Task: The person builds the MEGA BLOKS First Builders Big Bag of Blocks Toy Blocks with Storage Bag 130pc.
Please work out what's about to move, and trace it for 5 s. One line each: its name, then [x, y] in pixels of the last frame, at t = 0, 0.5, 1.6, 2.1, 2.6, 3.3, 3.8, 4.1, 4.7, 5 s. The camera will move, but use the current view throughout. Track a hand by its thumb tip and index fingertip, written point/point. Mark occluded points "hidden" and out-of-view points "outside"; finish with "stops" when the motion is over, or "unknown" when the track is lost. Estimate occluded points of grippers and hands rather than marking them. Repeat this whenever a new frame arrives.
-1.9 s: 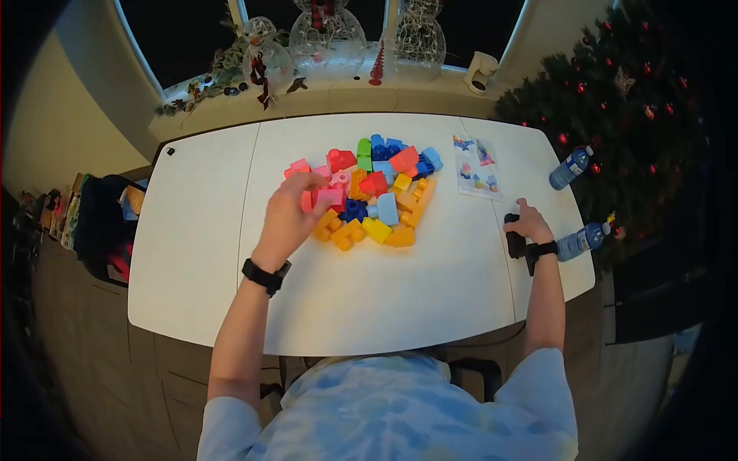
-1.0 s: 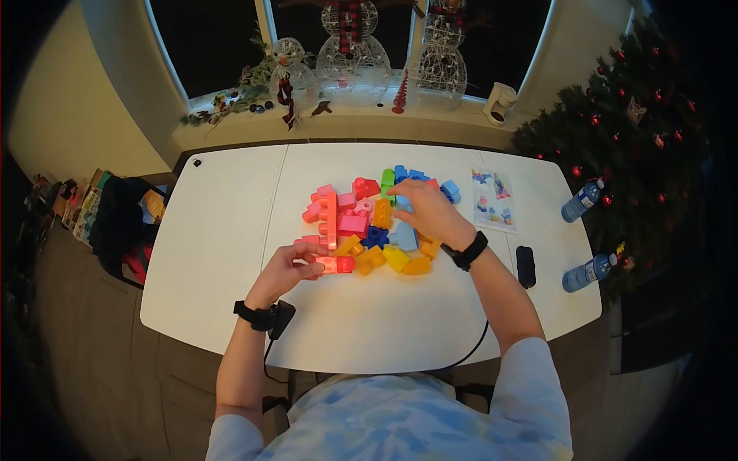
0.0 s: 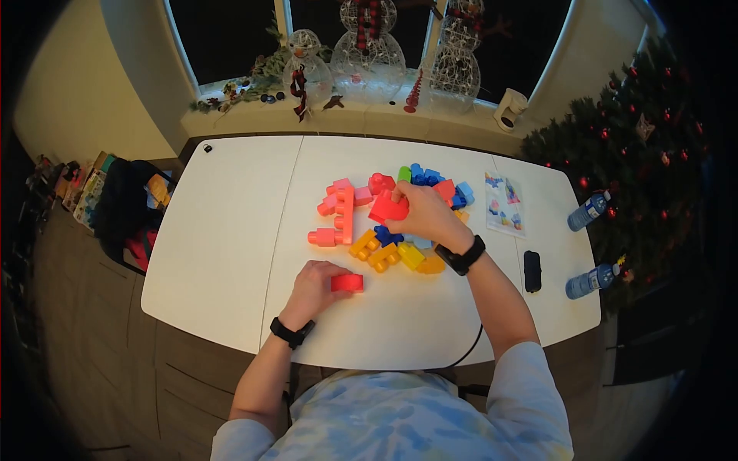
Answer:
red studded block: [389, 207] [374, 279] [371, 280] [371, 280] [373, 281] [375, 282] [375, 282] hidden hidden hidden
red curved block: [381, 183] [381, 183] [376, 177] [407, 280] [399, 280] [408, 282] [408, 282] [414, 277] [415, 282] [415, 284]
long pink four-stud block: [345, 216] [345, 216] [345, 216] [345, 216] [345, 216] [342, 206] [368, 249] [371, 273] [371, 279] [370, 280]
left hand: [346, 292]/[348, 271] [356, 292]/[354, 268] [355, 290]/[353, 270] [354, 291]/[352, 269] [357, 291]/[355, 271] [350, 222]/[326, 206] [358, 266]/[360, 238] [363, 287]/[363, 259] [358, 287]/[359, 266] [359, 288]/[360, 268]
right hand: [391, 224]/[401, 203] [383, 286]/[377, 261] [382, 177]/[375, 166] [407, 287]/[406, 273] [392, 288]/[389, 269] [416, 270]/[419, 250] [411, 263]/[415, 229] [395, 282]/[397, 255] [393, 287]/[394, 269] [389, 287]/[391, 270]

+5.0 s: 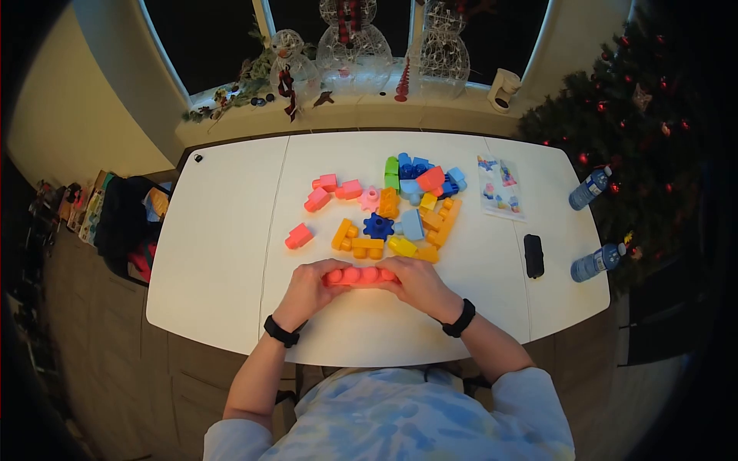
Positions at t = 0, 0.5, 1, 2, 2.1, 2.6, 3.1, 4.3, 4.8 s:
red curved block: [404, 278] [406, 281] [404, 282] [391, 288] [392, 287] [400, 280] hidden hidden hidden
long orange four-stud block: [445, 221] [440, 232] [451, 241] [352, 273] stops
small pink single-stud block: [299, 236] [299, 236] [299, 236] [299, 236] [299, 236] [299, 236] [299, 236] [332, 265] [332, 270]
left hand: [348, 285]/[348, 265] [348, 290]/[348, 269] [351, 292]/[349, 272] [343, 301]/[324, 251] [343, 301]/[329, 253] [342, 299]/[332, 259] [312, 278]/[301, 241] [339, 296]/[339, 252] [341, 297]/[336, 261]
right hand: [378, 283]/[380, 265] [447, 227]/[437, 210] [462, 245]/[460, 229] [370, 268]/[364, 258] [370, 271]/[363, 259] [386, 300]/[380, 258] [387, 294]/[379, 266] stops

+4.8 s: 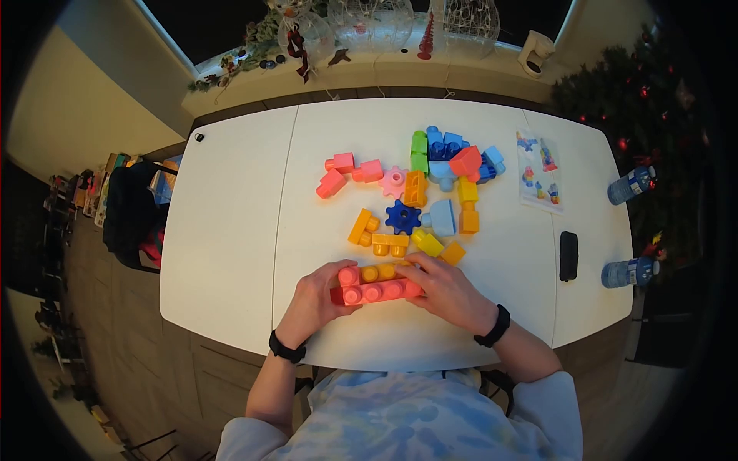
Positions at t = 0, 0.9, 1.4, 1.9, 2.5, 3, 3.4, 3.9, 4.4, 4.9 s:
long orange four-stud block: [378, 273] [386, 271] [389, 273] [392, 271] [397, 268] [395, 269] [398, 269] [402, 269] stops
small pink single-stud block: [368, 172] [356, 174] [367, 260] [366, 275] stops
small pink single-stud block: [340, 163] [340, 163] [340, 163] [340, 163] [340, 163] [365, 207] [391, 253] [388, 270] stops
small pink single-stud block: [331, 184] [331, 184] [331, 184] [331, 184] [331, 184] [358, 195] [365, 187] [365, 187] [365, 187] [371, 201]
right hand: [412, 296]/[400, 268] [363, 169]/[358, 159] [371, 266]/[363, 244] [367, 274]/[362, 264] [343, 178]/[330, 145] [365, 195]/[359, 183] [389, 263]/[388, 238] [387, 268]/[385, 257] [371, 178]/[362, 158] [370, 209]/[360, 186]

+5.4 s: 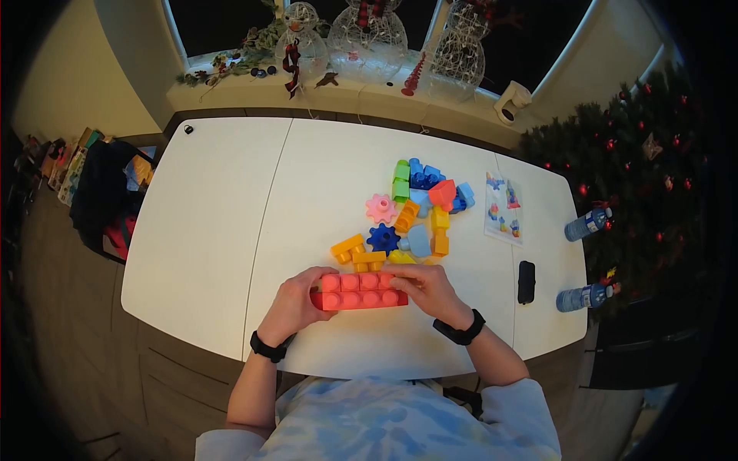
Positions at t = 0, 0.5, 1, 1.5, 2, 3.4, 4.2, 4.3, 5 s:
red curved block: [317, 300] [314, 299] [299, 297] [294, 286] stops
red curved block: [402, 297] [402, 300] [385, 289] [381, 274] [376, 267] hidden [376, 267] [376, 267] hidden
long pink four-stud block: [360, 300] [358, 301] [341, 294] [336, 281] [334, 276] [310, 284] [339, 276] [338, 276] [324, 283]
small pink single-stud block: [330, 282] [329, 283] [310, 277] [305, 266] stops
small pink single-stud block: [349, 282] [348, 283] [328, 275] [323, 263] [319, 260] hidden hidden hidden hidden
small pink single-stud block: [369, 281] [367, 283] [349, 274] [343, 260] [337, 255] hidden [339, 255] [338, 255] hidden
small pink single-stud block: [386, 280] [386, 282] [366, 272] [359, 256] [354, 249] hidden [357, 249] stops
orange two-stud block: [348, 248] [348, 248] [369, 241] [382, 237] [370, 235] [322, 269] stops
orange two-stud block: [369, 262] [369, 262] [369, 262] [369, 262] [369, 262] [369, 262] [369, 262] [378, 262] [327, 286]
left hand: [334, 308]/[333, 272] [333, 307]/[332, 273] [320, 303]/[316, 269] [318, 290]/[310, 255] stops
right hand: [391, 280]/[386, 266] [358, 254]/[342, 235] [376, 240]/[366, 233] [392, 266]/[378, 245] [374, 239]/[364, 224] [322, 287]/[311, 248] [390, 248]/[379, 220] [390, 258]/[377, 238] [338, 257]/[328, 243]

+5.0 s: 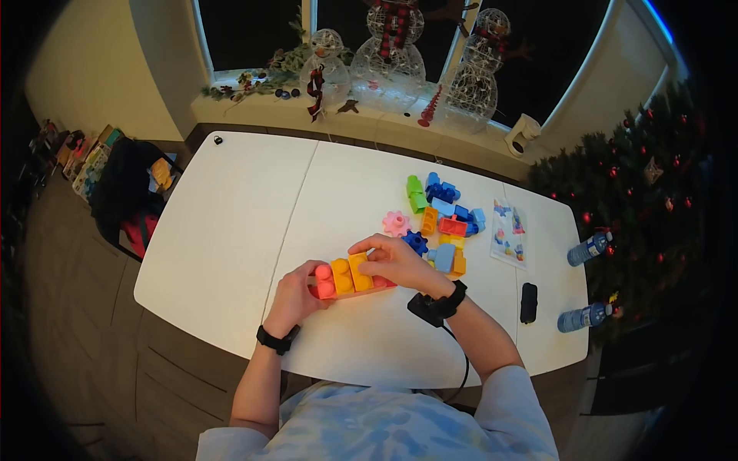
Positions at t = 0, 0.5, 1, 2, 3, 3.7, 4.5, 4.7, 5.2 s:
small orange single-stud block: [459, 263] [459, 263] [459, 263] [459, 263] [459, 263] [457, 271] [331, 270] [323, 270] [323, 272]
coral pink sloped block: [452, 227] [452, 227] [452, 227] [452, 227] [452, 228] [434, 239] stops
right hand: [359, 265]/[350, 252] [359, 279]/[350, 244] [356, 291]/[344, 255] [344, 295]/[345, 263] [454, 227]/[457, 212] [455, 257]/[465, 248] [334, 273]/[326, 252] [327, 274]/[319, 260] [326, 272]/[317, 262]

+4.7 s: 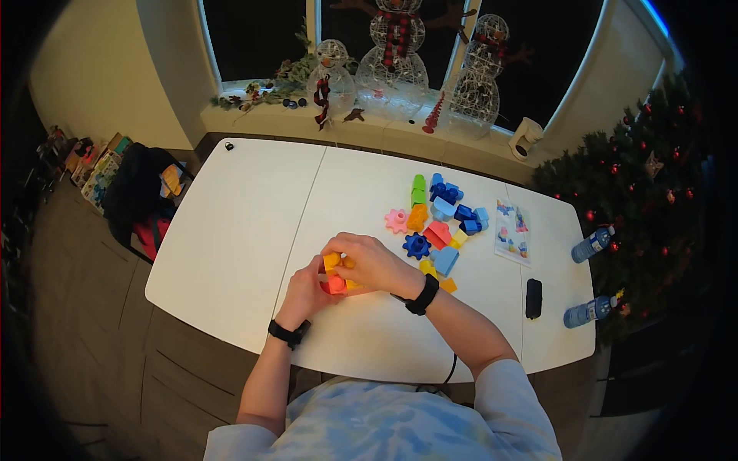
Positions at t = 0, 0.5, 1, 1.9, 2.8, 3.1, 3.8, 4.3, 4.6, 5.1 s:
long pink four-stud block: [337, 285] [337, 286] [364, 287] [363, 287] [364, 286] [363, 286] [363, 286] [356, 289] [342, 287] [342, 287]
small orange single-stud block: [447, 285] [447, 285] [442, 288] [390, 250] [385, 253] [386, 254] [385, 254] hidden hidden hidden
orange two-stud block: [417, 217] [417, 217] [417, 217] [417, 217] [417, 217] [416, 214] [391, 212] [360, 227] [358, 243] [357, 247]
right hand: [336, 266]/[328, 253] [335, 265]/[326, 256] [452, 278]/[443, 268] [387, 257]/[386, 233] [396, 246]/[389, 221] [409, 229]/[418, 199] [385, 208]/[389, 205] [350, 246]/[359, 226] [348, 262]/[361, 238] [349, 256]/[350, 232]

